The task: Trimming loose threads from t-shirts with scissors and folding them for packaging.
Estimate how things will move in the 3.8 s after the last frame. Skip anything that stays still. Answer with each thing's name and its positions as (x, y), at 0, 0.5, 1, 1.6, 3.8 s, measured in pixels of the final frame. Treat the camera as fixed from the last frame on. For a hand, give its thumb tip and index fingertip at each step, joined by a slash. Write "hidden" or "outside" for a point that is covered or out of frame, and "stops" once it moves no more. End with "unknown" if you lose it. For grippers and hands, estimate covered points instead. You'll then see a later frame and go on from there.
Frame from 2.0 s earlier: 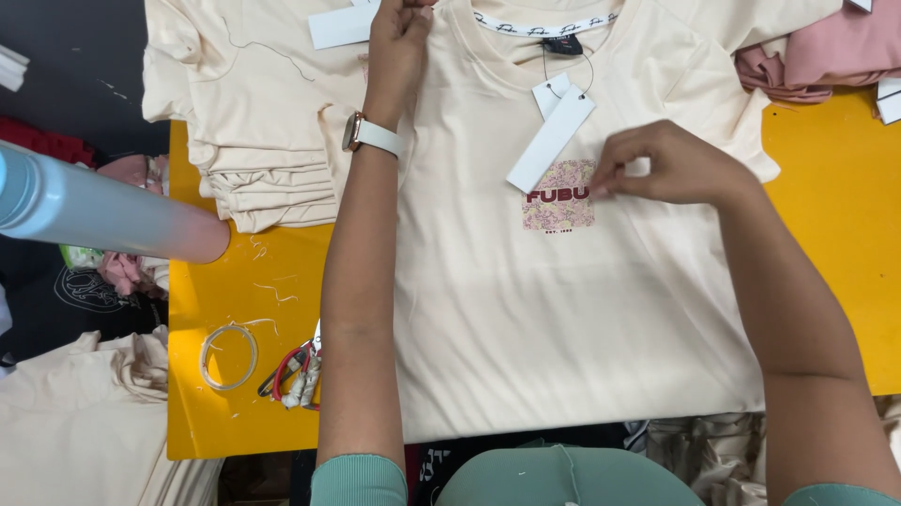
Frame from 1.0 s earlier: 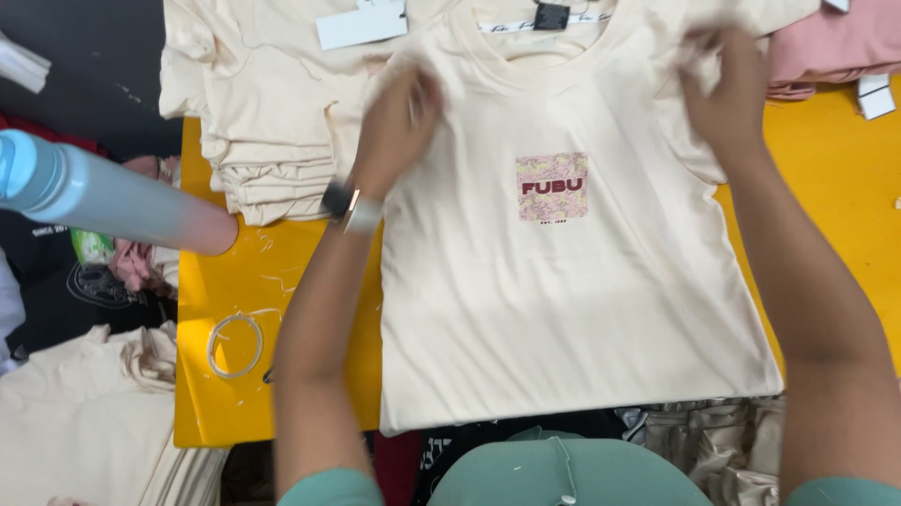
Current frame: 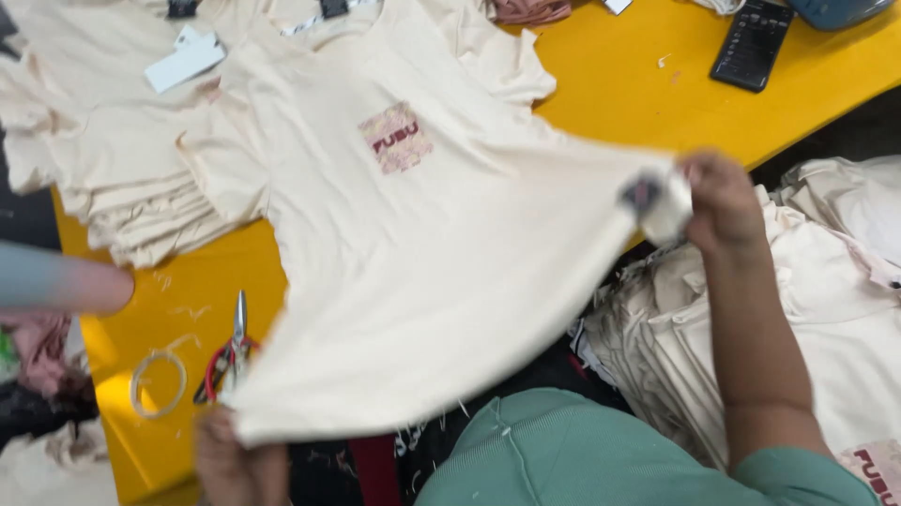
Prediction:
cream FUBU t-shirt: (429, 225) (433, 186) (436, 154) (390, 150) (389, 154)

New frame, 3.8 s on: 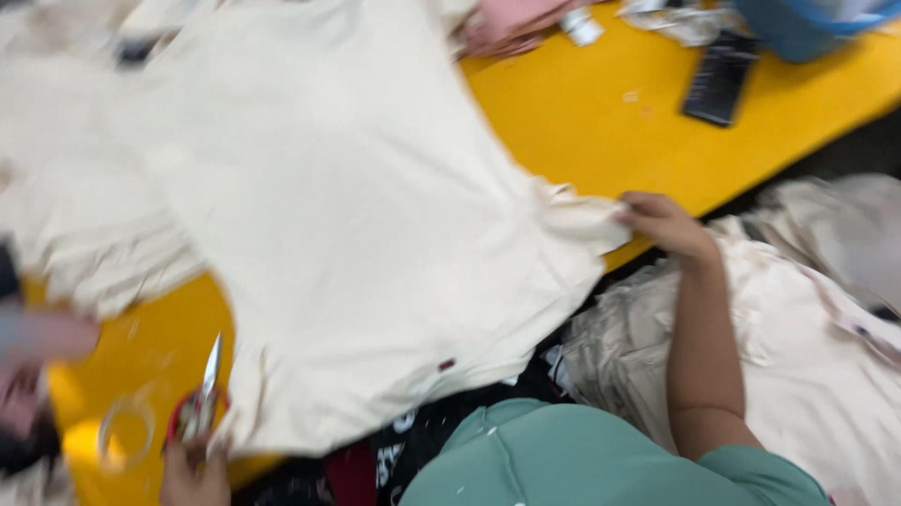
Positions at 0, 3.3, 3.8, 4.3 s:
cream FUBU t-shirt: (359, 211) outside (268, 316) outside
left hand: (214, 444)/(202, 446) outside outside outside
right hand: (619, 213)/(619, 203) (533, 281)/(525, 254) (484, 71)/(491, 51) (347, 64)/(326, 56)

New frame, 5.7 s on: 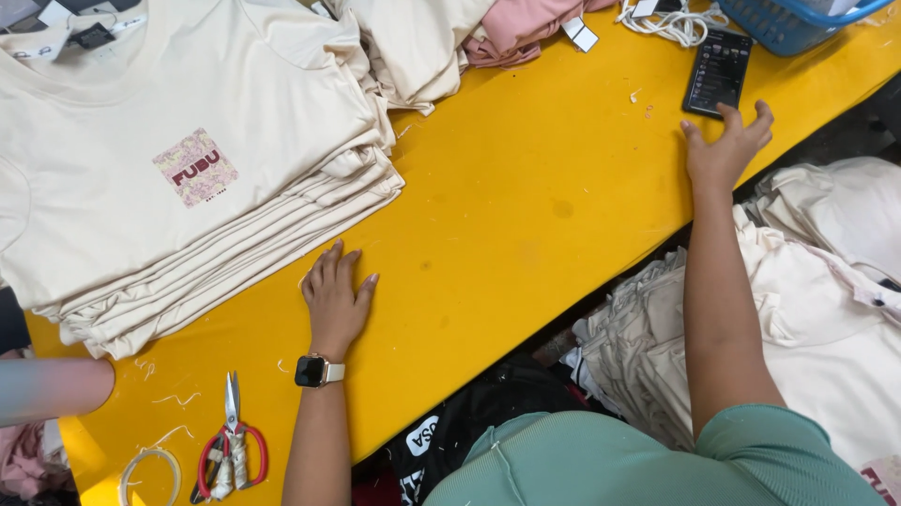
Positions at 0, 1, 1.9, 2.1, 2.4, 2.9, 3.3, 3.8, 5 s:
right hand: (686, 115)/(714, 108) (754, 47)/(766, 51) (763, 56)/(768, 32) (757, 60)/(754, 33) (759, 59)/(769, 24) (771, 84)/(787, 47) (735, 94)/(773, 53) (775, 101)/(756, 81) (765, 83)/(774, 61)

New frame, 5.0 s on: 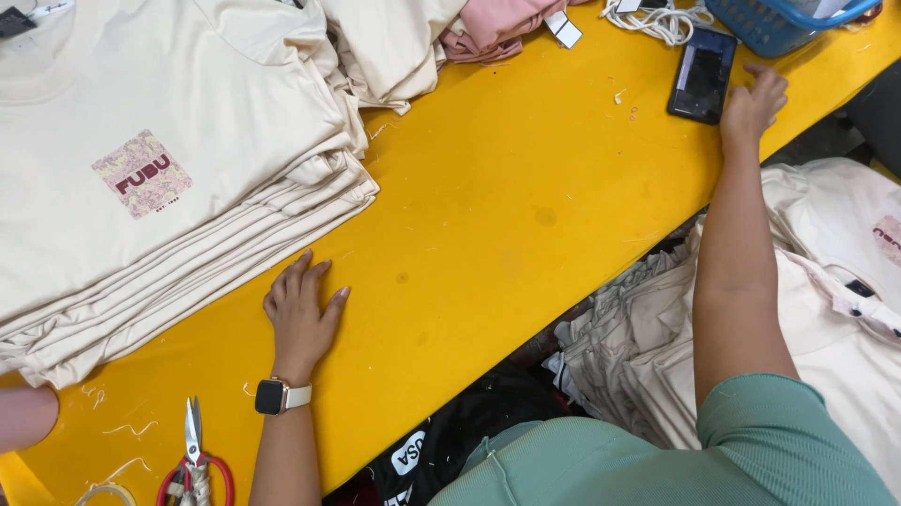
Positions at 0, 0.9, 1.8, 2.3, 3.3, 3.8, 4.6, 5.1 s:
cream FUBU t-shirt: (842, 372) (842, 372) (842, 372) (842, 372) outside (179, 234) (411, 370) (419, 362)
left hand: (344, 291)/(328, 265) (344, 293)/(329, 268) (343, 292)/(328, 267) (604, 381)/(606, 358) (364, 463)/(337, 477) outside (343, 334)/(343, 319) (303, 305)/(290, 278)
right hand: (741, 92)/(751, 69) (708, 106)/(748, 55) (716, 109)/(730, 73) (779, 317)/(779, 291) unknown

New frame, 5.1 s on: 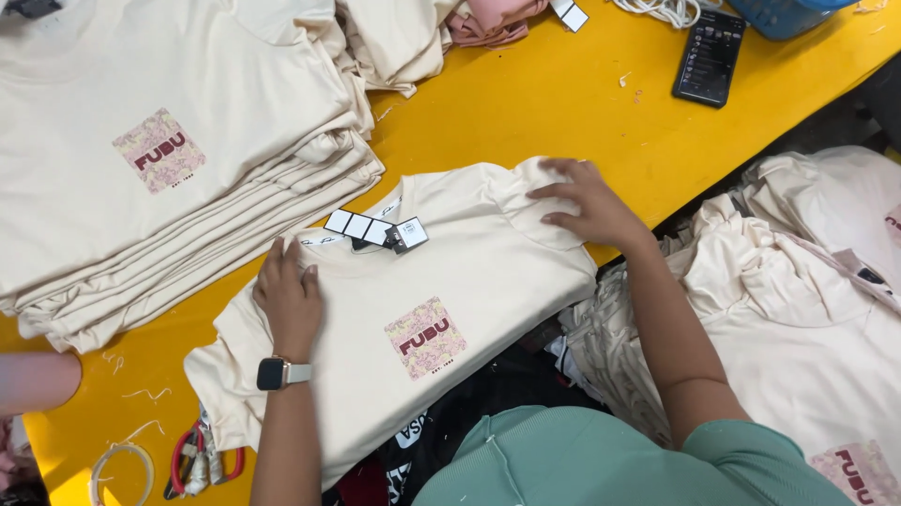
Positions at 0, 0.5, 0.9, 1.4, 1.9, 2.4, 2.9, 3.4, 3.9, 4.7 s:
cream FUBU t-shirt: (420, 323) (421, 321) (433, 321) (440, 320) (428, 320) (441, 320) (426, 314) (424, 311) (423, 304) (429, 313)
left hand: (309, 269)/(297, 243) (300, 259)/(288, 250) (295, 254)/(291, 242) (283, 259)/(290, 237) (289, 262)/(291, 247) (312, 381)/(333, 366) (251, 337)/(239, 319) (216, 333)/(207, 331) (231, 329)/(236, 339) (278, 320)/(269, 306)
right hand: (555, 206)/(551, 185) (437, 282)/(421, 275) (420, 196)/(419, 181) (438, 161)/(428, 152) (430, 179)/(425, 174) (502, 252)/(482, 258) (367, 363)/(341, 344) (368, 355)/(342, 344) (321, 345)/(321, 325) (441, 290)/(431, 266)

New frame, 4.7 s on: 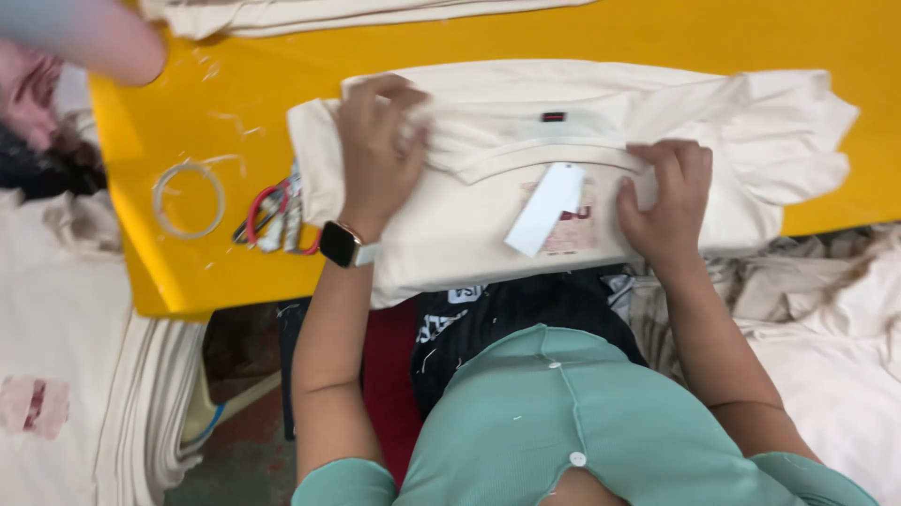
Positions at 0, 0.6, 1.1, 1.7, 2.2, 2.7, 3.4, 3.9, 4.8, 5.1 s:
cream FUBU t-shirt: (563, 197) (555, 189) (561, 195) (570, 193) (565, 199) (567, 199) (567, 184) (577, 199) (620, 197) (622, 181)
left hand: (434, 121)/(431, 100) (586, 93)/(610, 68) (592, 85)/(607, 76) (481, 151)/(490, 99) (439, 150)/(440, 121) (449, 157)/(454, 130) (659, 210)/(669, 196) (598, 93)/(567, 111) (584, 72)/(656, 37) (557, 48)/(601, 14)
right hand: (617, 182)/(627, 148) (652, 131)/(672, 97) (670, 125)/(661, 108) (695, 110)/(701, 96) (703, 98)/(717, 87) (702, 97)/(713, 90) (674, 154)/(715, 146) (652, 175)/(635, 155) (624, 215)/(665, 156) (744, 221)/(747, 207)

